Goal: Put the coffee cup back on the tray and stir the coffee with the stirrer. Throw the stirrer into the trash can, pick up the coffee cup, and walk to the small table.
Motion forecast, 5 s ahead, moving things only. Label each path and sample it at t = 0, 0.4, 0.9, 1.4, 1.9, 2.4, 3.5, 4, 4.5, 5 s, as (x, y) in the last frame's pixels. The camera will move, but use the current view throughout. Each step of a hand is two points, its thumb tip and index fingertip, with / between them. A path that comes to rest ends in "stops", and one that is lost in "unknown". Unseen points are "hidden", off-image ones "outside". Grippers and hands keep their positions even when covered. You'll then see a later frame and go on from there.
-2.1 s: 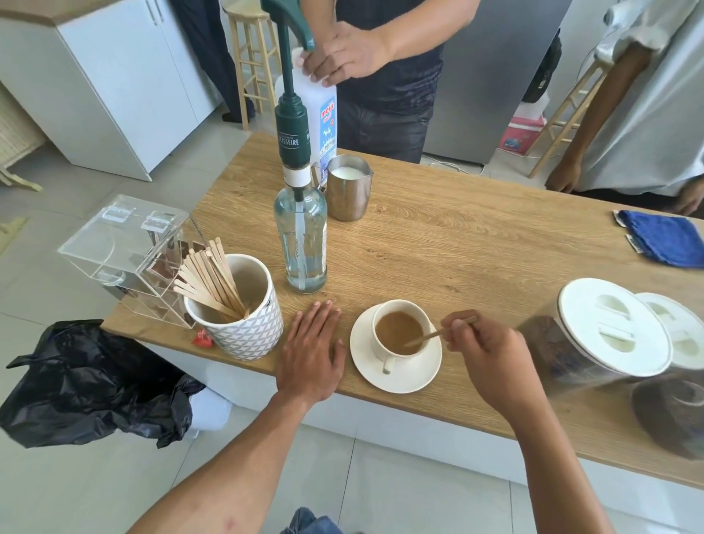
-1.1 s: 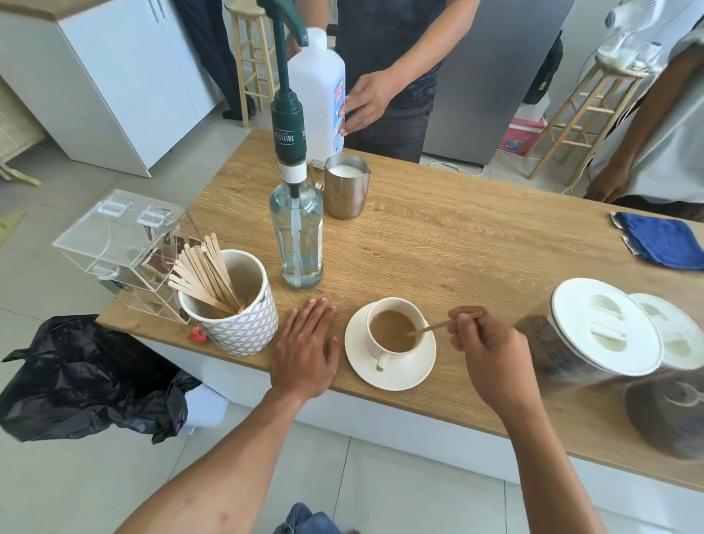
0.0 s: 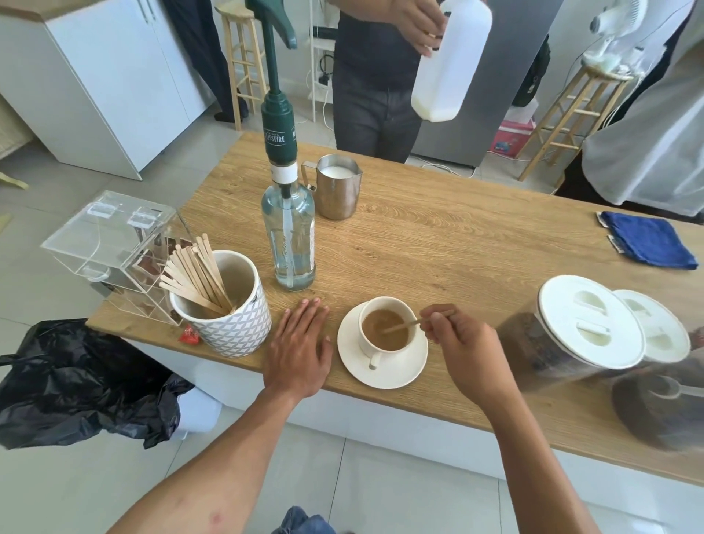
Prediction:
wooden stirrer: (401, 326) (422, 329) (406, 329) (405, 326) (418, 330) (407, 326) outside outside outside hidden
left hand: (325, 335)/(323, 308) (325, 334)/(323, 308) (326, 335)/(322, 309) (326, 336)/(322, 311) (325, 335)/(323, 308) (343, 297)/(331, 316) outside outside outside outside
right hand: (440, 315)/(426, 319) (454, 315)/(439, 317) (440, 326)/(425, 326) (435, 329)/(421, 328) (447, 330)/(434, 327) (429, 309)/(422, 313) outside outside outside (1, 301)/(6, 302)

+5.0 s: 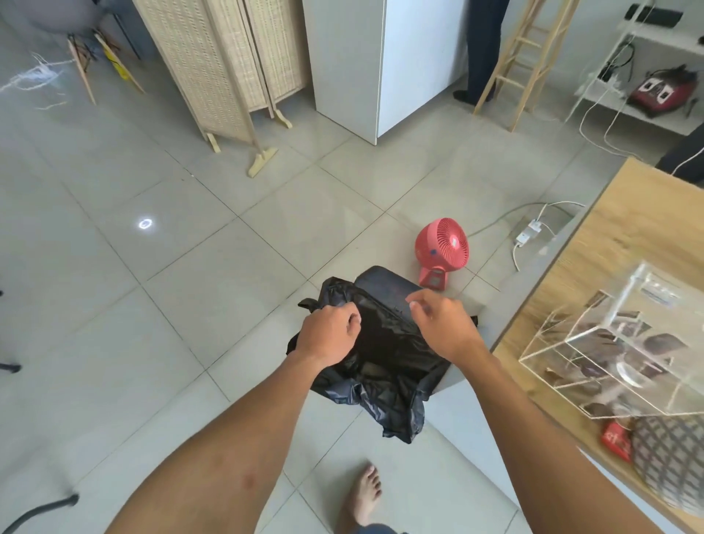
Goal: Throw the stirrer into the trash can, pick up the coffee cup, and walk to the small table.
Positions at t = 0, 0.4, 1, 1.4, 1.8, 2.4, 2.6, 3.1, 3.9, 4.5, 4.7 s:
left hand: (355, 313)/(357, 318) (376, 300)/(370, 306) (485, 413)/(469, 417) outside outside outside outside outside outside outside outside
right hand: (415, 302)/(408, 299) (426, 307)/(421, 324) (556, 453)/(560, 501) outside outside outside outside outside outside outside outside

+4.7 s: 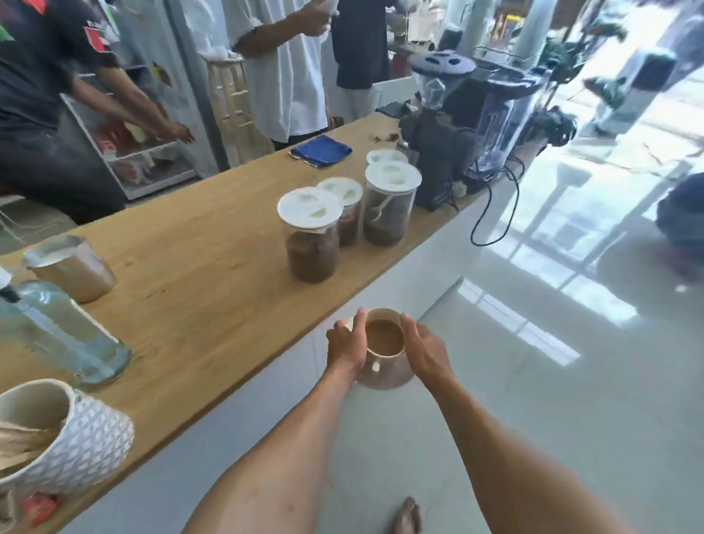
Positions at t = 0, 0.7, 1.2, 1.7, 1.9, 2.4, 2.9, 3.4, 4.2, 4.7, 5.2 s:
white coffee cup: (384, 337) (594, 387) outside outside outside outside outside outside outside outside outside
white saucer: (384, 353) (580, 401) outside outside outside outside outside outside outside outside outside
left hand: (363, 304)/(367, 325) (601, 346)/(570, 352) outside outside outside outside outside outside outside outside outside
right hand: (407, 313)/(398, 332) (638, 377)/(608, 392) outside outside outside outside outside outside outside outside outside

